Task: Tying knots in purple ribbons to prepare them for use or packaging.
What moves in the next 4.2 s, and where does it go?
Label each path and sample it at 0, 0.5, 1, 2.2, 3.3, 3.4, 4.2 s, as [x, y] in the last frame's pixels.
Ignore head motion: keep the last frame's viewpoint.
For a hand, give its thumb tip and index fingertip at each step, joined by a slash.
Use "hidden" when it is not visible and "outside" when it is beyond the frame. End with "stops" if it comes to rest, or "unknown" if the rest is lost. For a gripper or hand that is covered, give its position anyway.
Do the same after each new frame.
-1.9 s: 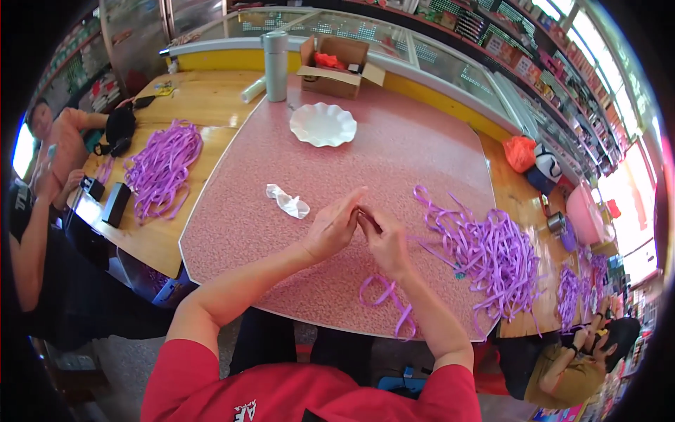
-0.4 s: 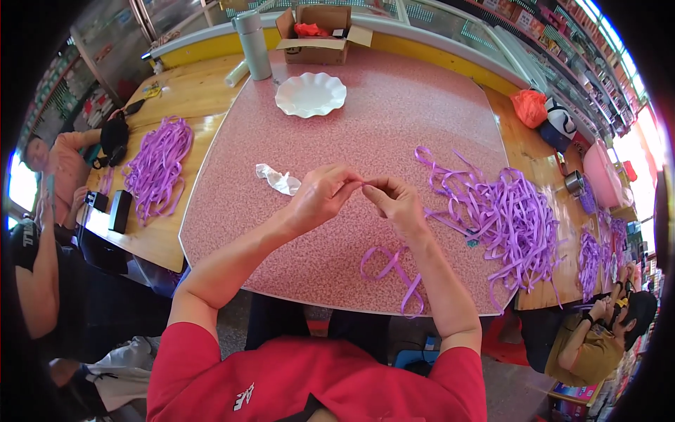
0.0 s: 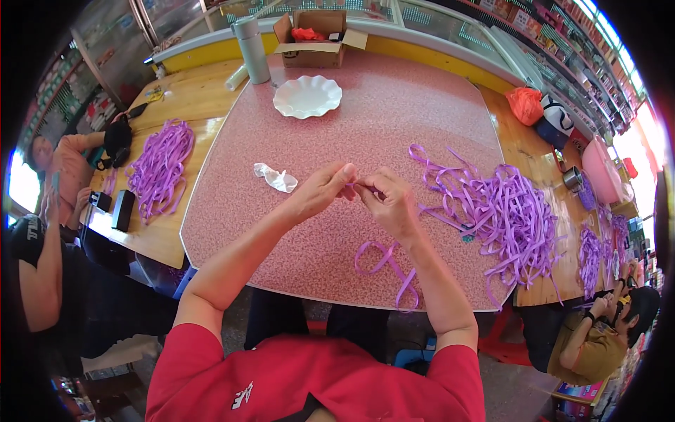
purple ribbon: [359, 186] [364, 191] [339, 206] [360, 196] [370, 190] [370, 190] [365, 192]
left hand: [349, 168]/[354, 184] [350, 181]/[346, 198] [324, 200]/[325, 208] [349, 193]/[351, 197] [363, 200]/[356, 196] [363, 200]/[356, 196] [360, 192]/[361, 189]
right hand: [360, 188]/[360, 184] [355, 191]/[355, 185] [338, 208]/[336, 200] [368, 195]/[365, 189] [373, 190]/[369, 191] [374, 191]/[370, 190] [368, 197]/[370, 193]

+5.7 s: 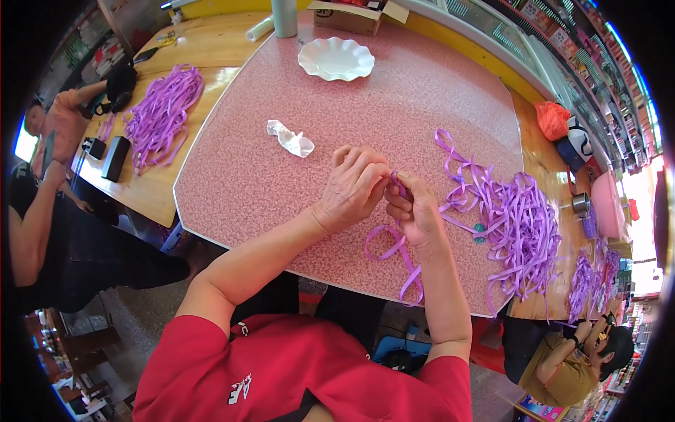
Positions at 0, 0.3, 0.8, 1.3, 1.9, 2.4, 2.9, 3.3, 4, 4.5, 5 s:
purple ribbon: [398, 184] [400, 181] [391, 174] [389, 170] [396, 174] [394, 174] [407, 184] [404, 184] [418, 197] [419, 199] [405, 215]
left hand: [383, 180]/[386, 171] [381, 177]/[389, 165] [385, 178]/[380, 170] [381, 166]/[382, 170] [388, 177]/[390, 164] [382, 176]/[381, 168] [385, 179]/[381, 172] [386, 180]/[382, 173] [394, 186]/[392, 186] [393, 185]/[394, 188] [390, 223]/[387, 212]
right hand: [401, 172]/[399, 182] [404, 171]/[400, 180] [398, 172]/[396, 178] [395, 173]/[392, 170] [400, 172]/[396, 174] [395, 179]/[393, 173] [396, 180]/[396, 175] [395, 181]/[396, 176] [404, 193]/[403, 185] [406, 196]/[407, 190] [399, 217]/[399, 214]

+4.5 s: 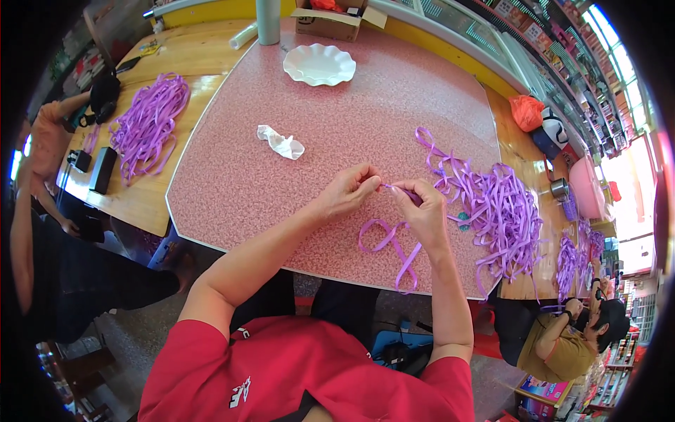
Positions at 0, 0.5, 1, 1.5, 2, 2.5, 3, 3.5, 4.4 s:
purple ribbon: [406, 193] [394, 208] [386, 201] [391, 193] [445, 200] [407, 220] [378, 205] [371, 203] [427, 209]
left hand: [381, 181]/[382, 185] [381, 216]/[378, 207] [354, 197]/[358, 182] [382, 207]/[383, 196] [409, 213]/[418, 200] [322, 196]/[320, 192] [356, 203]/[355, 205] [360, 201]/[356, 205] [361, 189]/[358, 199]
right hand: [394, 191]/[394, 185] [388, 210]/[388, 208] [392, 206]/[392, 207] [402, 197]/[398, 196] [567, 198]/[559, 183] [511, 227]/[516, 220] [386, 213]/[382, 211] [361, 212]/[363, 191] [364, 200]/[366, 191]

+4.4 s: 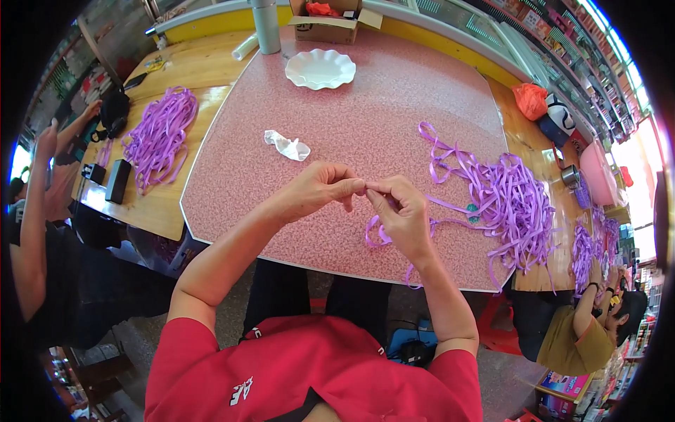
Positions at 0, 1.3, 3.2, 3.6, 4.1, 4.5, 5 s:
purple ribbon: [430, 200] [449, 206] [435, 202] stops
left hand: [363, 184]/[362, 194] [351, 173]/[358, 172] [375, 184]/[375, 191] [375, 185]/[374, 188] [371, 176]/[374, 182] [370, 182]/[372, 177] [372, 184]/[373, 183]
right hand: [367, 196]/[369, 187] [383, 191]/[385, 187] [384, 196]/[383, 190] [387, 186]/[384, 181] [382, 187]/[382, 186] stops

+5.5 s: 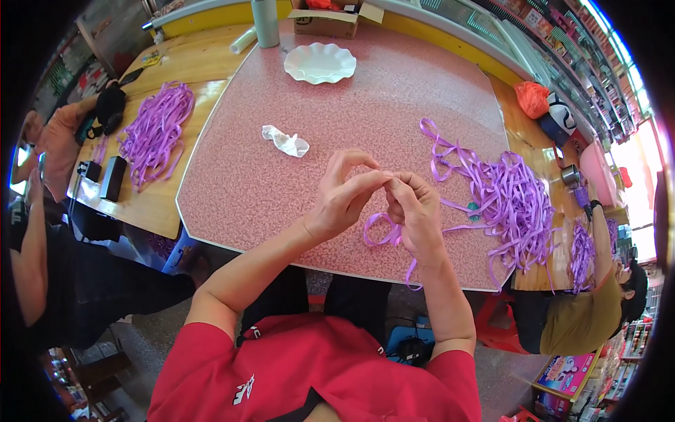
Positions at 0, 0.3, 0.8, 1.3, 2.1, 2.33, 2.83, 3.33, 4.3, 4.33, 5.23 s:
purple ribbon: [444, 203] [444, 202] [444, 201] [444, 201] [407, 189] [405, 187] [406, 187] [402, 187] [400, 188] [398, 188] [388, 190]
left hand: [376, 183]/[381, 170] [375, 185]/[378, 176] [377, 184]/[377, 174] [377, 182]/[378, 173] [376, 185]/[370, 176] [376, 186]/[370, 177] [378, 184]/[373, 177] [379, 182]/[374, 178] [380, 185]/[376, 184] stops
right hand: [393, 179]/[387, 182] [395, 177]/[391, 184] [392, 174]/[388, 181] [392, 176]/[388, 182] [387, 184]/[386, 179] [388, 185]/[386, 180] [388, 182]/[387, 178] [389, 187]/[388, 180] [390, 189]/[392, 182] [392, 190]/[394, 183] [394, 190]/[399, 193]

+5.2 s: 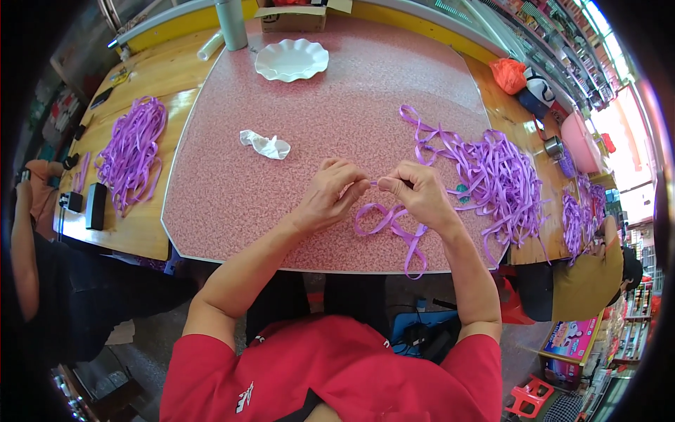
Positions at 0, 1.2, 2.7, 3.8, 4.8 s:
purple ribbon: [376, 183] [400, 213] [328, 183] [340, 199] [330, 198]
left hand: [369, 189]/[365, 183] [389, 206]/[394, 184] [157, 161]/[162, 170] [405, 227]/[413, 231] [406, 228]/[406, 238]
right hand: [382, 182]/[387, 184] [434, 220]/[438, 211] [475, 209]/[472, 210] [412, 234]/[416, 221] [405, 246]/[411, 223]

